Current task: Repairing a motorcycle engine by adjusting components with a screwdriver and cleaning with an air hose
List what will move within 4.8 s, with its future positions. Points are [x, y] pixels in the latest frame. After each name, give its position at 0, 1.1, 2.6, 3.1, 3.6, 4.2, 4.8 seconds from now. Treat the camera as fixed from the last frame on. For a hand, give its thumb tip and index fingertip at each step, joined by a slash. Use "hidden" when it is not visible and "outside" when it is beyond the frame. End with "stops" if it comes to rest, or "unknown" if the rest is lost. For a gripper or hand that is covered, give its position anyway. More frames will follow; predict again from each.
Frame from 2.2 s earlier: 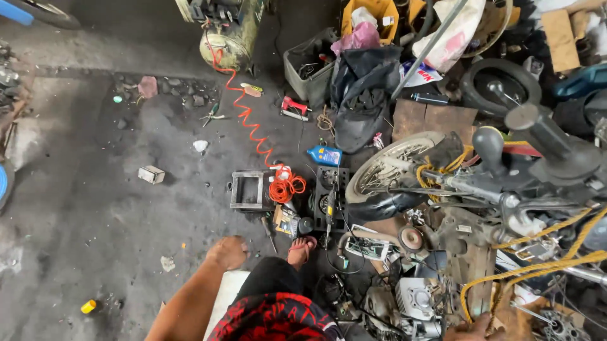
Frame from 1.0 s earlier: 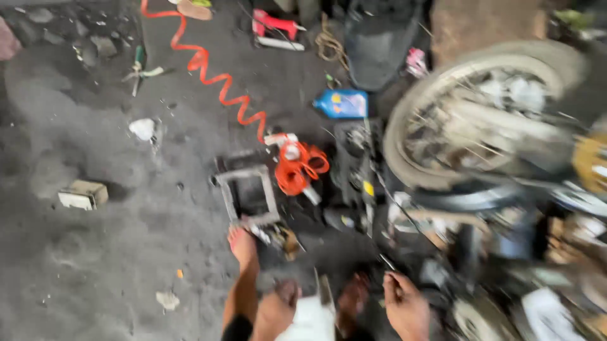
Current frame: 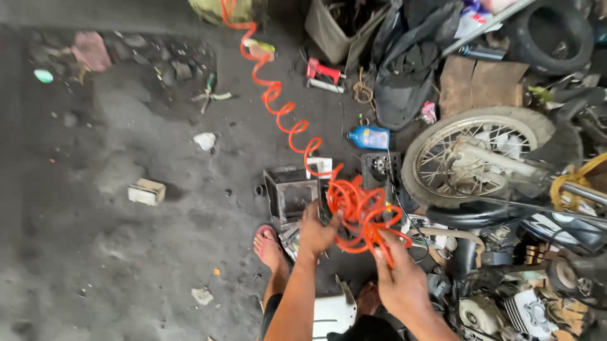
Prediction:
orange coiled air hose: [357, 210] [321, 230] [412, 233] [420, 264] [434, 318] [366, 174] [396, 220]
left hand: [340, 214]/[324, 201] [349, 298]/[359, 303] [191, 80]/[186, 81] [335, 198]/[338, 167] [518, 242]/[520, 255] [518, 210]/[492, 221] [258, 93]/[258, 96]
right hand: [378, 253]/[382, 232] [403, 262]/[391, 246] unknown

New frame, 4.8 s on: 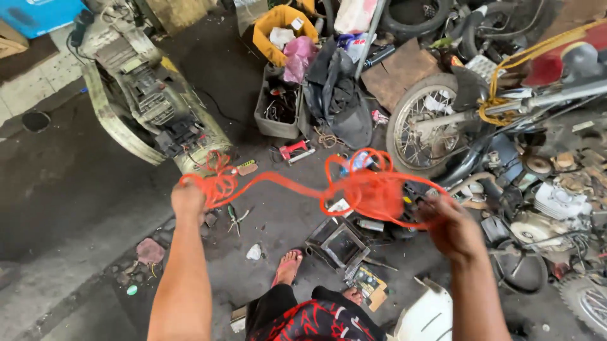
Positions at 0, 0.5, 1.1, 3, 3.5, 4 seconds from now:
orange coiled air hose: [360, 192] [345, 247] [298, 182] [292, 151] [387, 211] [554, 274]
left hand: [194, 180]/[197, 182] [191, 204]/[180, 195] [273, 163]/[278, 186] [258, 128]/[268, 120] [426, 168]/[424, 169] [362, 241]/[361, 231]
right hand: [442, 201]/[442, 199] [577, 248]/[556, 241] [319, 175]/[320, 172] [306, 179]/[307, 177] [410, 233]/[398, 237] outside/[597, 286]

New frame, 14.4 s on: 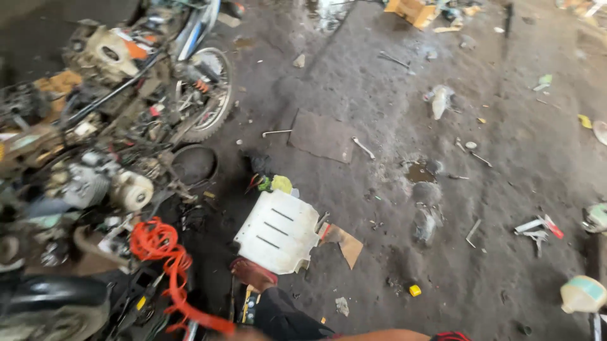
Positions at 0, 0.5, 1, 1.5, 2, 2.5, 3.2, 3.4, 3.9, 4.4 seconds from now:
orange coiled air hose: hidden [117, 254] [57, 301] outside [15, 284] [51, 276] outside outside outside outside
right hand: [219, 333]/outside [151, 205]/[158, 201] outside outside [126, 221]/[124, 209] [128, 226]/[135, 223] [136, 231]/[135, 225] [156, 252]/[154, 246] outside outside

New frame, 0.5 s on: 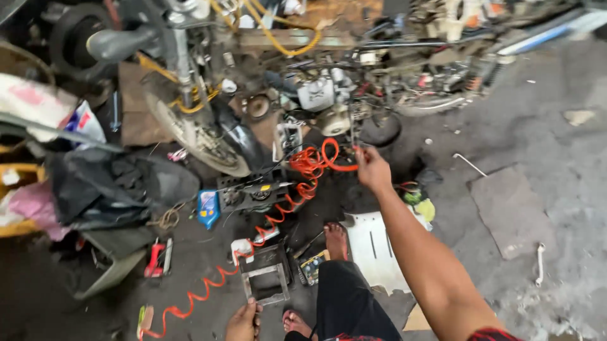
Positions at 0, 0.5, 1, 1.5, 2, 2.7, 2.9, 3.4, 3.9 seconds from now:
orange coiled air hose: [309, 166] [266, 166] [252, 177] [283, 155] [279, 151] [253, 205] [181, 277] [191, 335] outside
left hand: [249, 300]/[259, 311] [246, 322]/[245, 317] [263, 218]/[249, 203] [241, 214]/[259, 199] [262, 135]/[267, 126] [251, 259]/[254, 264] [193, 300]/[209, 301] outside/[199, 331] outside
right hand: [357, 155]/[361, 155] [249, 281]/[234, 266] [225, 288]/[224, 285] [330, 148]/[333, 137] [328, 152]/[330, 152] [325, 157]/[327, 151] [322, 182]/[324, 176] [269, 283]/[267, 315] outside

